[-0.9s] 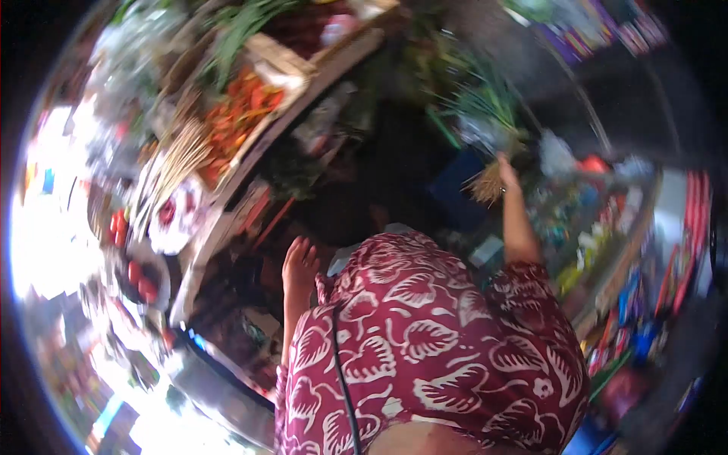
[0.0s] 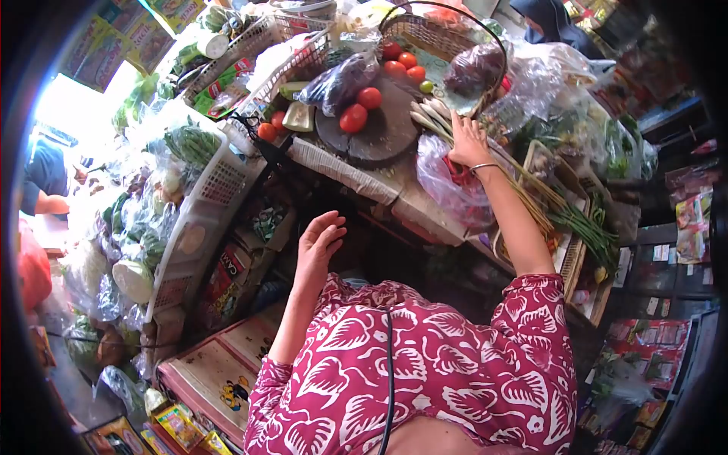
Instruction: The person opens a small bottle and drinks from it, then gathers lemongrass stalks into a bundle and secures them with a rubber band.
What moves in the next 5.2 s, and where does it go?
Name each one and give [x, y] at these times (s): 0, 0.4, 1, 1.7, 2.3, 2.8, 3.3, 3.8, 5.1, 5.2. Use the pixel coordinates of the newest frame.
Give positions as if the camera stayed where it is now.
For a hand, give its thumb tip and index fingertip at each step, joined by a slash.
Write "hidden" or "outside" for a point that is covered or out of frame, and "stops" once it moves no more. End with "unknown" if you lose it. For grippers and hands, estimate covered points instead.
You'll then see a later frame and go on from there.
bundle of lemongrass stalks: [495, 159] [485, 152] [509, 90] [483, 47] [442, 50] [311, 100] [289, 178] [328, 171] [225, 235] [215, 234]
left hand: [334, 223]/[336, 210] [353, 165]/[358, 156] [438, 113]/[435, 87] [453, 90]/[447, 84] [421, 92]/[412, 74] [211, 99]/[221, 117] [309, 152]/[299, 144] [343, 156]/[339, 129] [214, 224]/[209, 220] [205, 229]/[195, 222]
right hand: [455, 146]/[458, 109] [445, 128]/[450, 109] [459, 102]/[453, 95] [440, 68]/[435, 59] [409, 48]/[411, 46] [389, 38]/[385, 43] [444, 95]/[444, 90] [370, 95]/[368, 99] [188, 211]/[171, 189] [182, 186]/[171, 172]

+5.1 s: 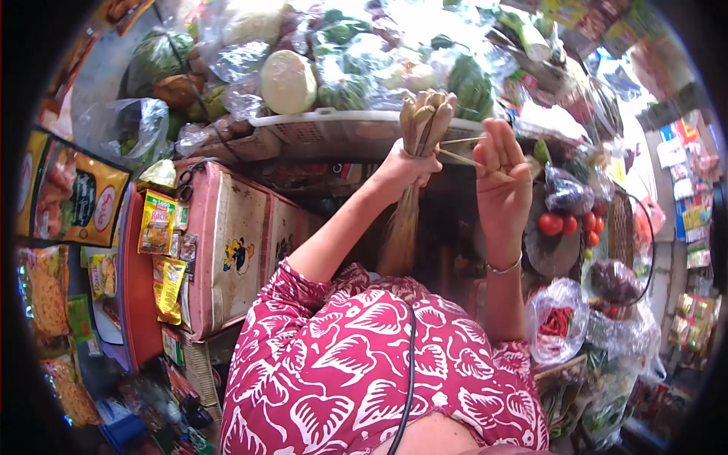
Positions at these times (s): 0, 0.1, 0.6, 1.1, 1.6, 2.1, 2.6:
bundle of lemongrass stalks: [413, 171] [408, 160] [381, 171] [334, 26] outside hidden hidden
left hand: [439, 167]/[437, 158] [430, 160]/[429, 145] [389, 176]/[386, 160] [273, 101]/[280, 80] [320, 302]/[316, 302] [334, 307]/[330, 307] [262, 313]/[260, 307]
right hand: [499, 175]/[485, 125] [509, 150]/[486, 109] [379, 144]/[391, 116] [326, 35]/[333, 45] outside outside [281, 39]/[266, 36]

